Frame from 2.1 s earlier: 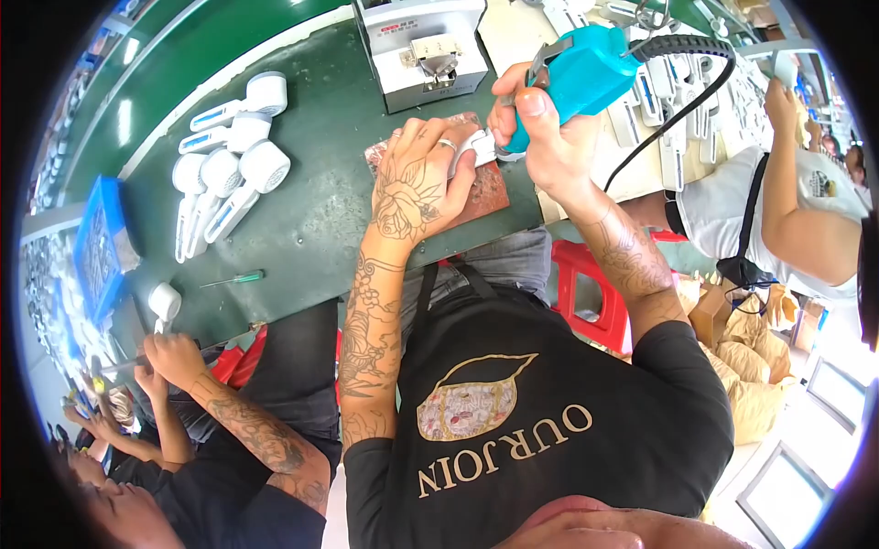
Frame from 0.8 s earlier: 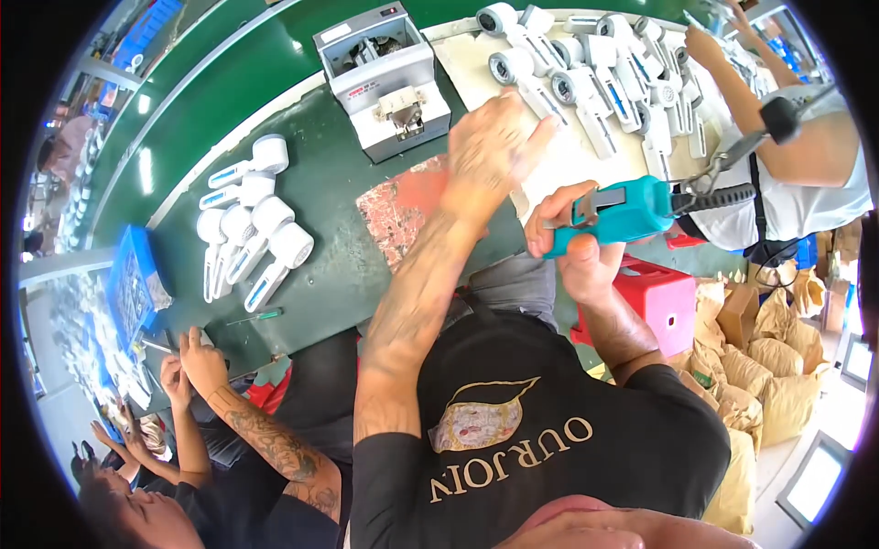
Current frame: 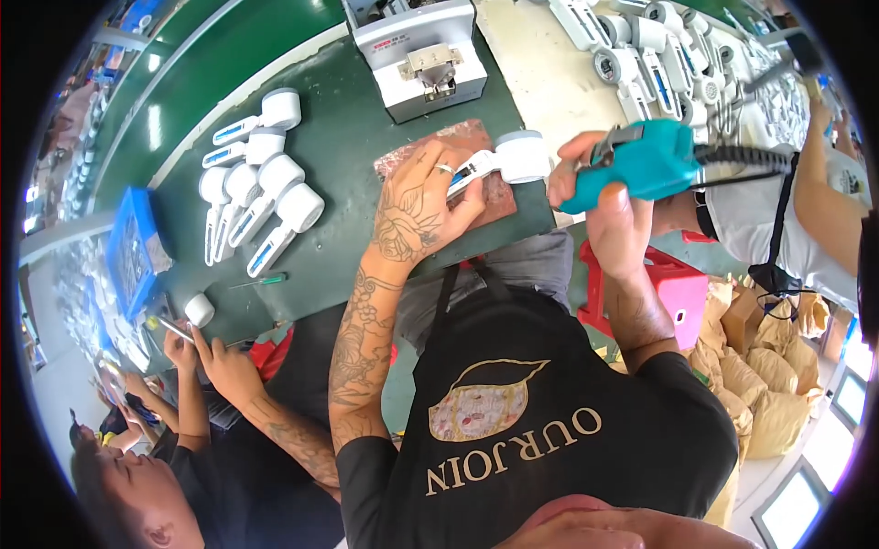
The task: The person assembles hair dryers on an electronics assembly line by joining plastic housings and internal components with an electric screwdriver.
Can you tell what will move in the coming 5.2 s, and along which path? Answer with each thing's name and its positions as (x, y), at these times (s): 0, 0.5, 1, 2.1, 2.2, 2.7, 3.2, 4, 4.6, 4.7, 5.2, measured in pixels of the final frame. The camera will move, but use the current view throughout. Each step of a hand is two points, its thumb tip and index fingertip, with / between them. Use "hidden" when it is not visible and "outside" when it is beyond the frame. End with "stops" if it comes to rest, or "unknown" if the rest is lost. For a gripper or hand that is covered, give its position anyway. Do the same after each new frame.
teal electric screwdriver: (632, 165) (577, 108) (580, 106) (580, 104) (577, 99) outside (492, 19) (528, 60) (471, 6) (475, 7) (573, 80)
white hair dryer: (494, 162) (484, 177) (489, 177) (486, 181) (486, 179) (484, 164) (480, 159) stops
left hand: (475, 182)/(467, 159) (493, 189)/(477, 171) (492, 186)/(475, 164) (488, 190)/(476, 165) (487, 187)/(477, 164) (490, 187)/(474, 156) (486, 177)/(471, 142) (492, 178)/(468, 141) (478, 169)/(471, 137) (479, 169)/(473, 137) (475, 170)/(463, 148)
right hand: (619, 190)/(568, 145) (542, 136)/(492, 100) (543, 123)/(499, 104) (528, 132)/(485, 98) (528, 129)/(483, 97) outside/(424, 5) (430, 37)/(423, 45) (468, 89)/(478, 98) (403, 21)/(403, 31) (411, 22)/(408, 28) (519, 93)/(497, 87)

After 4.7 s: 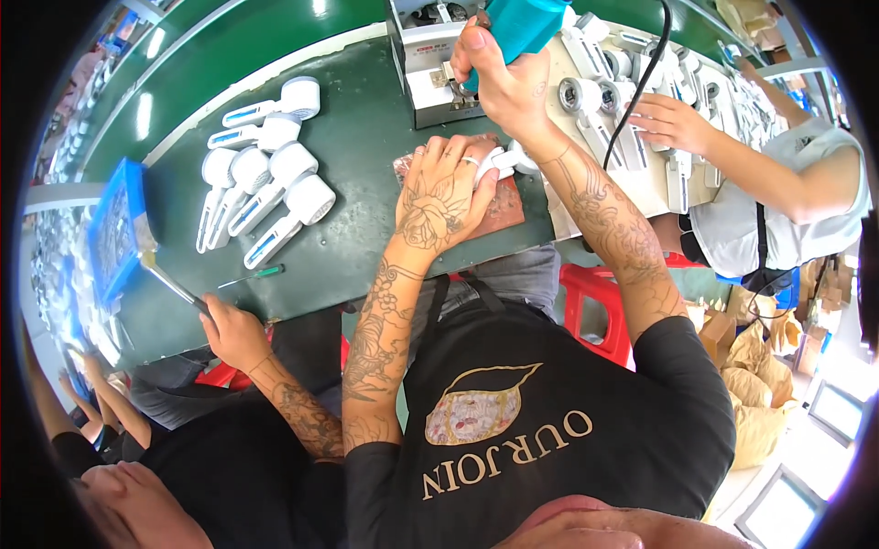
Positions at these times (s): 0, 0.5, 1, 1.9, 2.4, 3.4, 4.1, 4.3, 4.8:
teal electric screwdriver: (519, 27) (597, 101) (585, 107) (656, 226) (657, 258) (508, 12) (572, 74) (564, 84) (561, 59)
white hair dryer: (500, 162) (499, 159) (500, 158) (304, 209) (296, 214) stops
white hair dryer: (588, 114) (588, 114) (588, 114) (588, 114) (588, 118) (498, 168) stops
left hand: (493, 177)/(488, 147) (489, 177)/(477, 157) (491, 176)/(480, 157) (321, 201)/(308, 180) (599, 134)/(562, 116) (503, 185)/(487, 149) stops
right hand: (464, 30)/(452, 36) (557, 105)/(526, 100) (532, 125)/(522, 126) (636, 256)/(602, 204) (614, 283)/(601, 231) (461, 19)/(452, 29) (527, 81)/(503, 81) (517, 94)/(502, 99) (510, 61)/(495, 70)

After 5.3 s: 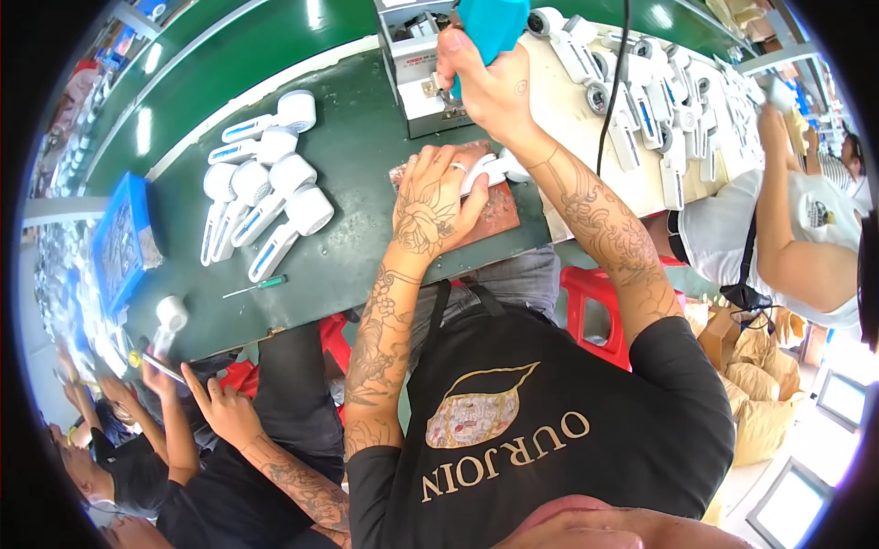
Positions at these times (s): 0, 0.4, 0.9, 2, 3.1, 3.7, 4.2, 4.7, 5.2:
teal electric screwdriver: (488, 25) (579, 101) (570, 109) (644, 218) (647, 201) (581, 60) (502, 23) (567, 68) (553, 77)
white hair dryer: (494, 169) (486, 168) (488, 167) (182, 204) stops
white hair dryer: hidden hidden hidden (533, 64) (530, 150) (497, 167) (486, 171) (489, 161) (486, 161)
left hand: (487, 184)/(476, 158) (483, 182)/(473, 159) (481, 182)/(478, 158) (174, 210)/(162, 200) (485, 184)/(484, 157) (488, 189)/(484, 172) (498, 191)/(480, 164) (496, 185)/(480, 151) (495, 186)/(480, 154)
right hand: (446, 34)/(441, 46) (536, 109)/(507, 102) (522, 126)/(510, 127) (631, 254)/(578, 207) (625, 224)/(584, 188) (537, 59)/(495, 57) (450, 34)/(442, 43) (519, 73)/(496, 78) (506, 91)/(498, 103)

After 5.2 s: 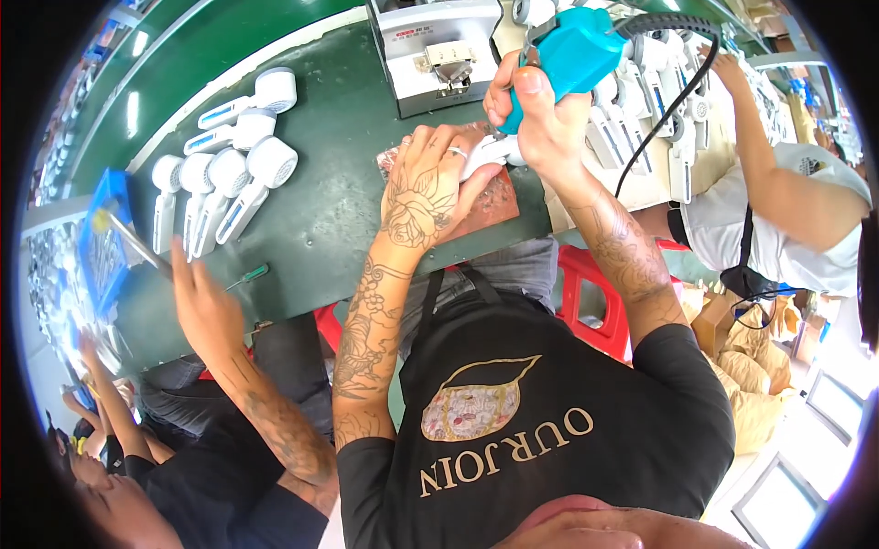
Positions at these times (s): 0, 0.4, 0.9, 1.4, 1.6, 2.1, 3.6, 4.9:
teal electric screwdriver: (570, 58) (561, 53) (525, 5) (605, 82) (603, 87) (588, 95) (673, 240) outside
white hair dryer: (489, 152) (487, 150) (487, 159) (484, 155) (489, 156) (489, 151) (236, 194) (236, 194)
white hair dryer: hidden hidden hidden hidden hidden hidden (506, 21) (488, 159)
left hand: (496, 172)/(480, 136) (495, 171)/(476, 136) (484, 166)/(475, 138) (483, 167)/(472, 142) (481, 167)/(473, 142) (481, 167)/(479, 134) (540, 55)/(531, 40) (499, 172)/(485, 134)
right hand: (515, 70)/(504, 83) (502, 68)/(498, 86) (467, 0)/(461, 8) (550, 84)/(518, 80) (548, 94)/(520, 89) (535, 107)/(517, 108) (666, 282)/(613, 215) outside/(444, 12)

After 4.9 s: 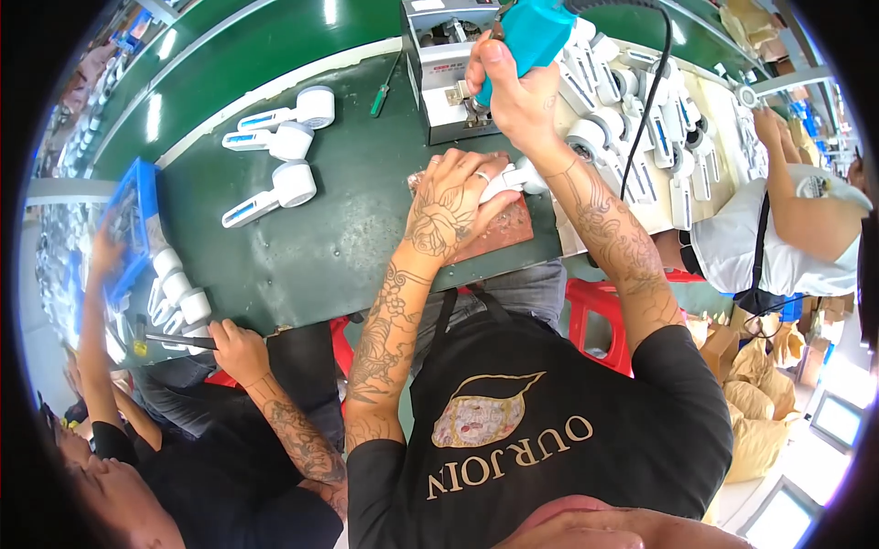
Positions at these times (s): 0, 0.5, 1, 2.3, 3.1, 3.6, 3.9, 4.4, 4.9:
teal electric screwdriver: (530, 37) (589, 85) (572, 93) (601, 111) (586, 119) (656, 242) (672, 258) (682, 256) (646, 199)
white hair dryer: (508, 180) (507, 177) (505, 177) (503, 174) (499, 180) (286, 220) stops
white hair dryer: (608, 157) (608, 157) (608, 157) (608, 157) (608, 157) (608, 157) (608, 157) (594, 170) (532, 176)
left hand: (514, 197)/(503, 162) (512, 195)/(501, 159) (513, 195)/(495, 164) (498, 187)/(497, 160) (496, 197)/(496, 175) (282, 236)/(276, 214) (562, 211)/(561, 188) (574, 207)/(590, 182) (511, 200)/(501, 178)
right hand: (482, 41)/(473, 51) (541, 91)/(520, 91) (525, 106)/(523, 122) (552, 116)/(532, 114) (545, 134)/(528, 138) (644, 273)/(603, 225) (646, 286)/(614, 238) (662, 282)/(631, 234) (638, 214)/(592, 176)

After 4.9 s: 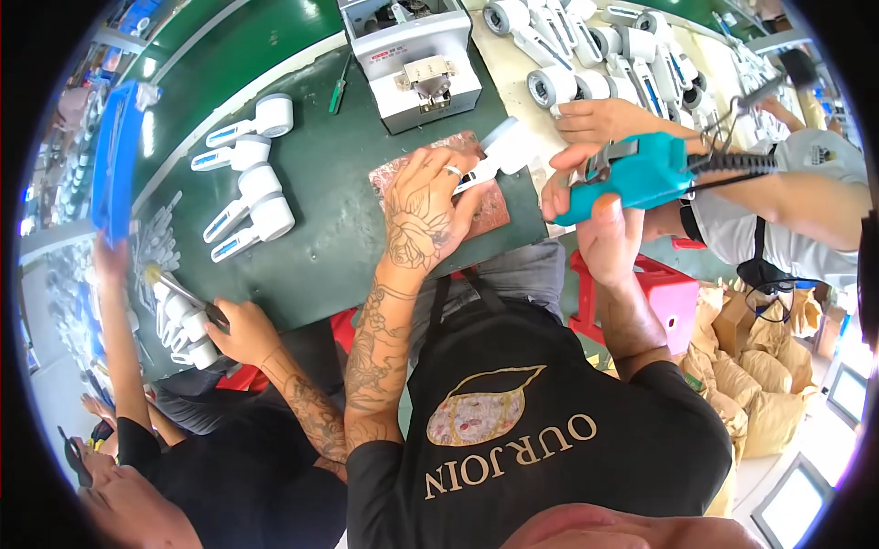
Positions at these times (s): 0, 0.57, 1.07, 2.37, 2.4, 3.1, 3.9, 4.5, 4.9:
teal electric screwdriver: (629, 176) outside (546, 41) (471, 3) (474, 2) (570, 80) (575, 109) (569, 105) (596, 104)
white hair dryer: (492, 159) (482, 158) (482, 158) (484, 157) (485, 156) (479, 158) (483, 166) (475, 167) (484, 165)
left hand: (484, 183)/(472, 160) (488, 177)/(469, 147) (487, 178)/(466, 143) (480, 171)/(471, 142) (479, 170)/(471, 142) (471, 172)/(469, 142) (480, 182)/(479, 170) (477, 175)/(469, 165) (474, 175)/(469, 165)
right hand: (616, 197)/(565, 151) (415, 16)/(413, 26) (494, 48)/(470, 58) (412, 21)/(420, 26) (413, 21)/(420, 26) (517, 100)/(496, 96) (550, 126)/(507, 101) (532, 129)/(487, 98) (553, 125)/(516, 96)

